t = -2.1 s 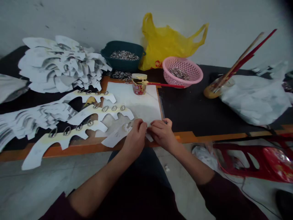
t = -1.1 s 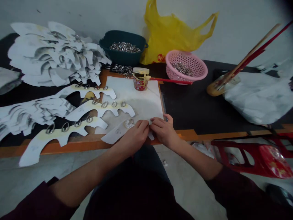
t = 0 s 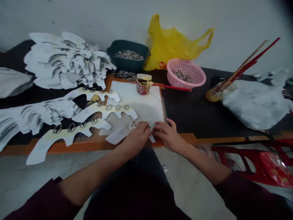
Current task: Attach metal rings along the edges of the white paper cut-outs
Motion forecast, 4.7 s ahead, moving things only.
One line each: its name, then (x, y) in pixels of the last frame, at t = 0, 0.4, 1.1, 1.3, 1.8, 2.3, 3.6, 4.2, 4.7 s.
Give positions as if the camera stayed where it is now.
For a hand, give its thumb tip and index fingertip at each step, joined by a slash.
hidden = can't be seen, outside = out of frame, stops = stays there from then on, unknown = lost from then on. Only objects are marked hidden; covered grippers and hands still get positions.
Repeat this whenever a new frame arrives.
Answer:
white paper cut-out with metal rings: (130, 127) (132, 127) (129, 135) (129, 134) (128, 134) (122, 138) (122, 133) (124, 138) (120, 137)
left hand: (148, 134)/(149, 134) (146, 140)/(148, 138) (142, 142)/(138, 128) (142, 144)/(137, 130) (144, 146)/(142, 138) (140, 141)/(136, 130) (137, 143)/(137, 133) (139, 149)/(138, 136) (135, 143)/(135, 136)
right hand: (160, 135)/(151, 135) (160, 128)/(157, 123) (143, 144)/(148, 140) (145, 145)/(148, 141) (151, 144)/(151, 142) (147, 141)/(142, 141) (145, 140)/(143, 139) (144, 145)/(145, 147) (144, 148)/(140, 145)

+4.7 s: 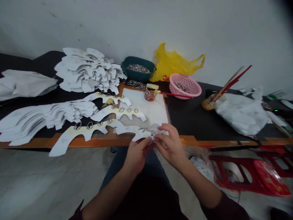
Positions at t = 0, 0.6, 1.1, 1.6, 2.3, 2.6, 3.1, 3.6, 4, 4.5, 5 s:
white paper cut-out with metal rings: (139, 132) (137, 131) (137, 131) (134, 130) (138, 132) (141, 132) (141, 134) (144, 137) (144, 142) (145, 138) (149, 141)
left hand: (151, 136)/(150, 131) (151, 136)/(150, 131) (150, 135)/(149, 129) (150, 137)/(144, 125) (150, 141)/(149, 133) (152, 145)/(150, 135) (149, 143)/(147, 145) (149, 146)/(146, 148) (150, 146)/(151, 144) (152, 147)/(152, 150) (153, 144)/(155, 144)
right hand: (158, 142)/(155, 138) (157, 145)/(150, 142) (157, 148)/(150, 145) (159, 139)/(156, 133) (155, 143)/(153, 142) (154, 141)/(153, 139) (155, 141)/(152, 136) (152, 144)/(151, 145) (150, 144)/(156, 144) (152, 145)/(157, 140) (155, 146)/(155, 133)

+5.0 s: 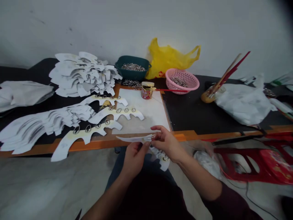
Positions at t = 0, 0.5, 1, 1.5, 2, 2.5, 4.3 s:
white paper cut-out with metal rings: (146, 139) (145, 134) (144, 130) (145, 127) (141, 127) (143, 126) (135, 107)
left hand: (150, 142)/(153, 142) (148, 143)/(144, 142) (147, 136)/(142, 134) (150, 139)/(146, 130) (151, 138)/(144, 129) (149, 137)/(144, 132) (158, 126)/(151, 122)
right hand: (152, 144)/(152, 130) (149, 137)/(149, 130) (153, 138)/(151, 130) (152, 133)/(151, 125) (152, 134)/(151, 125) (153, 140)/(149, 128) (162, 124)/(160, 122)

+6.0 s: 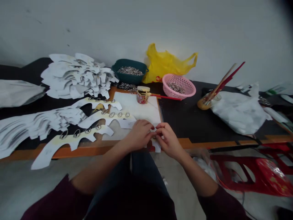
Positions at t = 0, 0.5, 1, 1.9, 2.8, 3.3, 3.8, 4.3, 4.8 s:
white paper cut-out with metal rings: (133, 125) (148, 145) (143, 151) (141, 156) (142, 158) (140, 142) (139, 127) stops
left hand: (154, 136)/(154, 134) (155, 133)/(152, 135) (147, 142)/(143, 141) (143, 146)/(140, 146) (142, 150)/(138, 153) (149, 137)/(150, 133) (149, 142)/(148, 144) (146, 142)/(145, 142) (148, 141)/(146, 144)
right hand: (158, 136)/(156, 136) (157, 140)/(155, 138) (150, 146)/(150, 142) (146, 147)/(145, 143) (147, 147)/(145, 147) (154, 134)/(151, 135) (154, 144)/(152, 145) (152, 141)/(152, 143) (151, 144)/(151, 146)

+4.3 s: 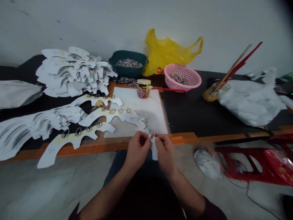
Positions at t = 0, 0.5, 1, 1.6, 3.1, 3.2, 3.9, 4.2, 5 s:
white paper cut-out with metal rings: (140, 123) (139, 123) (140, 121) (139, 121) (135, 122) stops
left hand: (150, 138)/(148, 138) (151, 137)/(150, 140) (151, 137)/(151, 140) (148, 137)/(149, 140) (153, 129)/(159, 127) (153, 130)/(160, 128) (151, 132)/(157, 130) (152, 132)/(156, 131) (152, 132)/(155, 133)
right hand: (156, 137)/(156, 139) (155, 140)/(154, 142) (159, 140)/(158, 142) (159, 140)/(158, 143) (157, 132)/(156, 132) (157, 132)/(156, 132) (158, 132)/(156, 132) stops

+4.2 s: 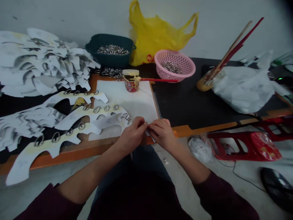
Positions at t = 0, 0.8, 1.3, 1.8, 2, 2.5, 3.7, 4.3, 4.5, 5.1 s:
white paper cut-out with metal rings: (123, 119) (122, 119) (121, 119) (122, 120) (121, 120) (122, 120) (125, 125) (114, 134) (119, 136) (121, 133)
left hand: (144, 130)/(148, 129) (143, 130)/(147, 130) (141, 130)/(147, 130) (143, 134)/(147, 131) (145, 133)/(147, 132) (145, 129)/(146, 129) (135, 159)/(133, 154) (136, 145)/(133, 136) (136, 145)/(136, 139) (137, 149)/(137, 147)
right hand: (150, 130)/(148, 129) (152, 128)/(148, 130) (149, 130)/(148, 130) (150, 130)/(149, 131) (153, 130)/(149, 131) (154, 131)/(150, 131) (143, 131)/(149, 130) (142, 144)/(144, 144) (144, 142)/(144, 143) (139, 147)/(140, 144)

